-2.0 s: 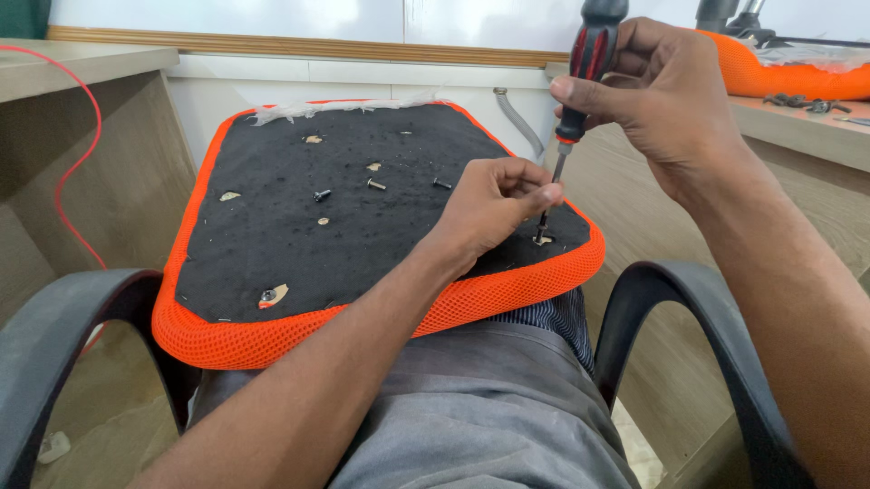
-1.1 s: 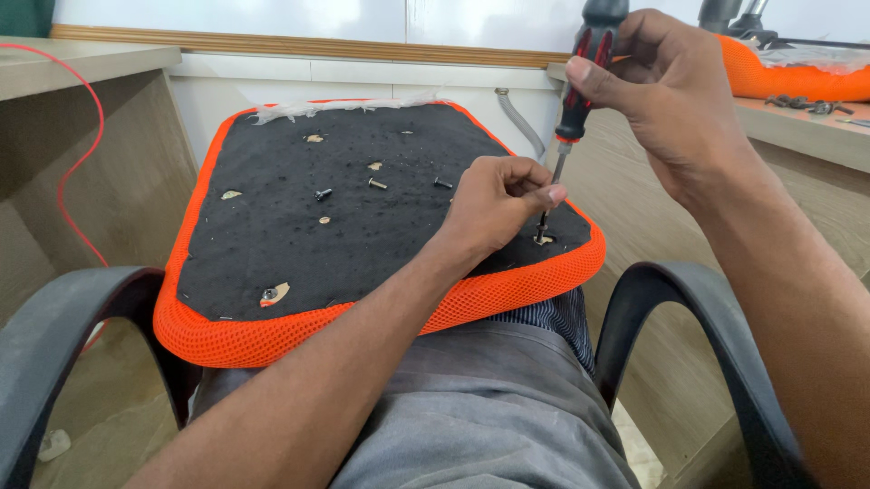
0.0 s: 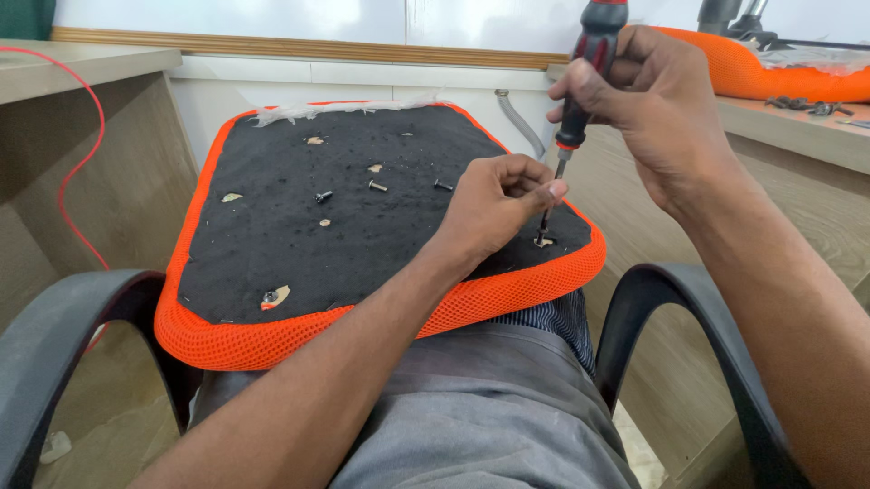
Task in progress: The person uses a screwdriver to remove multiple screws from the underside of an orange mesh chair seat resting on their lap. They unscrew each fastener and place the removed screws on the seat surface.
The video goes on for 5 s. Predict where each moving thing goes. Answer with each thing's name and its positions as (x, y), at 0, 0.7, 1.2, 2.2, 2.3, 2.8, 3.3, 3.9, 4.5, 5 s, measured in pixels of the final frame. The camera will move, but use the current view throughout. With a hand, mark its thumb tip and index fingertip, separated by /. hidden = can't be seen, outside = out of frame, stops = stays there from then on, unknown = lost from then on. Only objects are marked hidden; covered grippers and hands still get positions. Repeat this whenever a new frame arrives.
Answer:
red and black screwdriver: (572, 125) (571, 126) (564, 125) (555, 124) (557, 123) (564, 124) (570, 127) (566, 127) (558, 128) (567, 127)
left hand: (559, 188)/(559, 191) (564, 188)/(557, 199) (554, 188)/(559, 197) (555, 188)/(557, 196) (555, 184)/(562, 194) (553, 190)/(561, 197) (563, 199)/(553, 198) (557, 193)/(554, 201) (553, 198)/(554, 204) (562, 200)/(554, 211)
right hand: (570, 67)/(575, 60) (554, 108)/(580, 67) (564, 105)/(562, 77) (566, 97)/(546, 75) (567, 101)/(559, 81) (572, 100)/(549, 74) (567, 99)/(562, 75) (553, 108)/(565, 85) (547, 116)/(546, 96) (557, 119)/(559, 92)

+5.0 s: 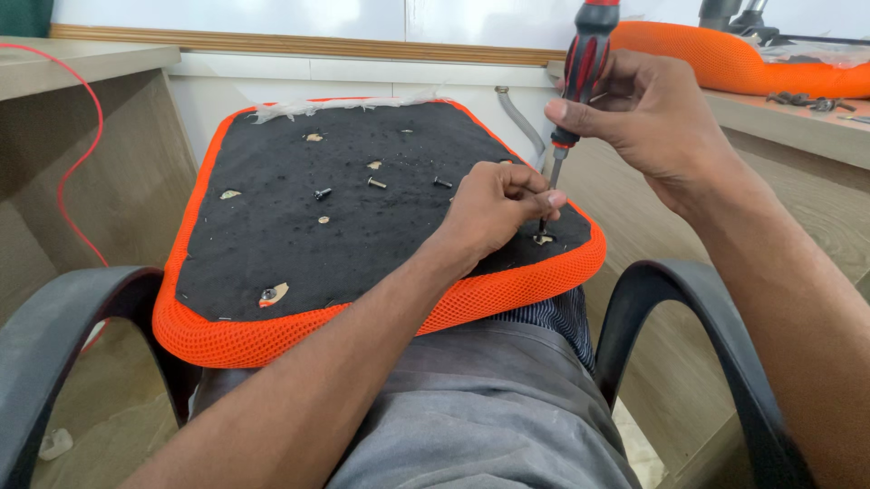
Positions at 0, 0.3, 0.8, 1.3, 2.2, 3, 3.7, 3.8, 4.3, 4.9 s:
right hand: (558, 115)/(560, 88) (574, 108)/(554, 75) (569, 106)/(557, 81) (567, 105)/(547, 82) (559, 124)/(574, 96) (578, 105)/(561, 89) (578, 121)/(561, 88) (571, 116)/(556, 83) (579, 108)/(558, 83) (580, 110)/(558, 88)

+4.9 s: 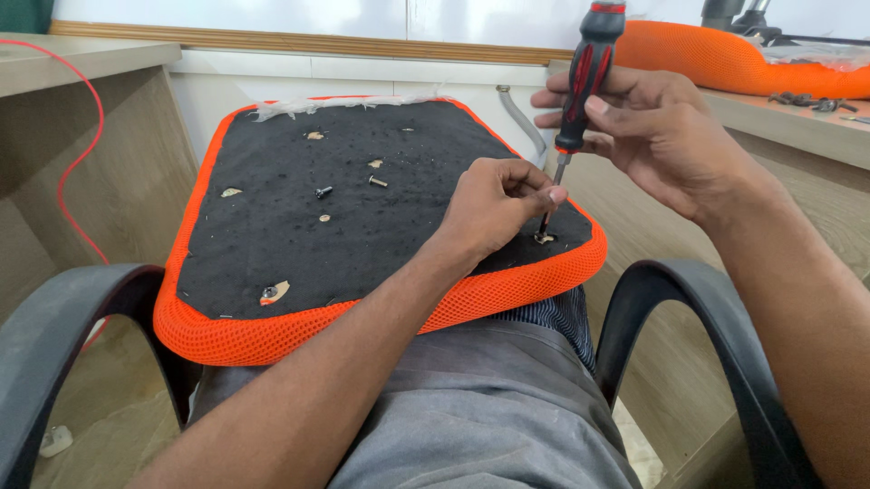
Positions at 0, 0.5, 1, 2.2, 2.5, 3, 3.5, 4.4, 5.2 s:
left hand: (562, 193)/(554, 198) (561, 191)/(554, 199) (560, 191)/(554, 198) (562, 196)/(553, 198) (563, 202)/(553, 198) (562, 206)/(550, 200) (561, 213)/(551, 201) stops
right hand: (586, 109)/(563, 88) (594, 111)/(561, 91) (589, 113)/(559, 99) (574, 121)/(572, 94) (584, 115)/(560, 87) (564, 124)/(565, 98) (582, 95)/(596, 38) (603, 48)/(628, 19) (627, 27)/outside

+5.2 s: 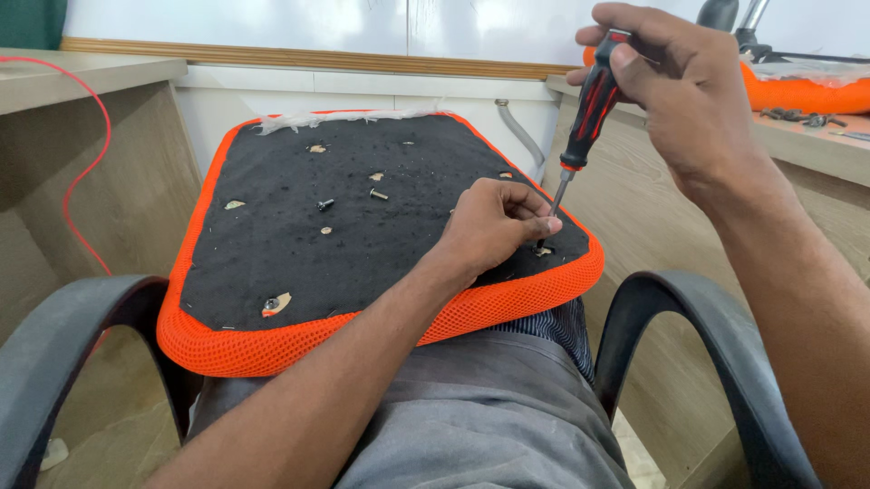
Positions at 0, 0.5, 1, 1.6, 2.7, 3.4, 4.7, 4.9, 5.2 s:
right hand: (616, 49)/(595, 11) (618, 66)/(593, 61) (577, 129)/(566, 101) (572, 159)/(553, 133) (558, 169)/(558, 146) (582, 173)/(556, 147) (570, 173)/(551, 160) (562, 177)/(563, 158) (578, 166)/(556, 140)

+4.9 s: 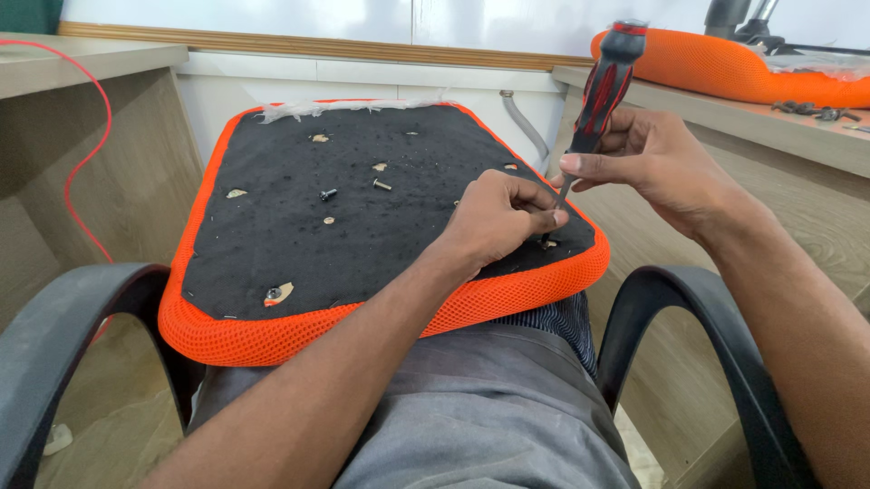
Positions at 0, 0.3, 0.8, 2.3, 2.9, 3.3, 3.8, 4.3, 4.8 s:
red and black screwdriver: (586, 137) (583, 136) (585, 138) (591, 137) (594, 137) (598, 136) (579, 133) (570, 132) (567, 134)
right hand: (570, 167)/(571, 148) (587, 156)/(565, 129) (586, 152)/(575, 124) (592, 156)/(568, 129) (586, 147)/(578, 129) (582, 147)/(585, 133) (566, 150)/(557, 130) (560, 140)/(548, 132) (552, 140)/(545, 134)

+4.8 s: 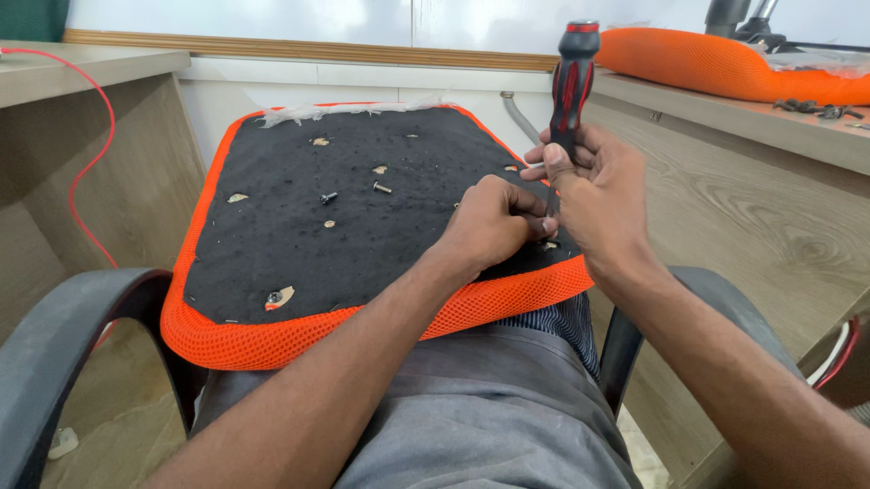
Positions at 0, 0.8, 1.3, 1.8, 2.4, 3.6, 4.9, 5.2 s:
red and black screwdriver: (561, 137) (529, 138) (444, 169) (420, 190) (447, 196) (534, 139) (559, 178) (564, 182)
left hand: (552, 226)/(552, 218) (549, 184)/(549, 194) (453, 168)/(451, 185) (425, 198)/(414, 209) (447, 205)/(448, 212) (476, 217)/(479, 213) (409, 239)/(384, 257) (398, 232)/(373, 247)
right hand: (546, 143)/(539, 137) (543, 143)/(527, 149) (509, 195)/(502, 200) (475, 217)/(468, 191) (458, 178)/(455, 196) (520, 158)/(541, 172) (524, 176)/(550, 201) (532, 184)/(566, 209)

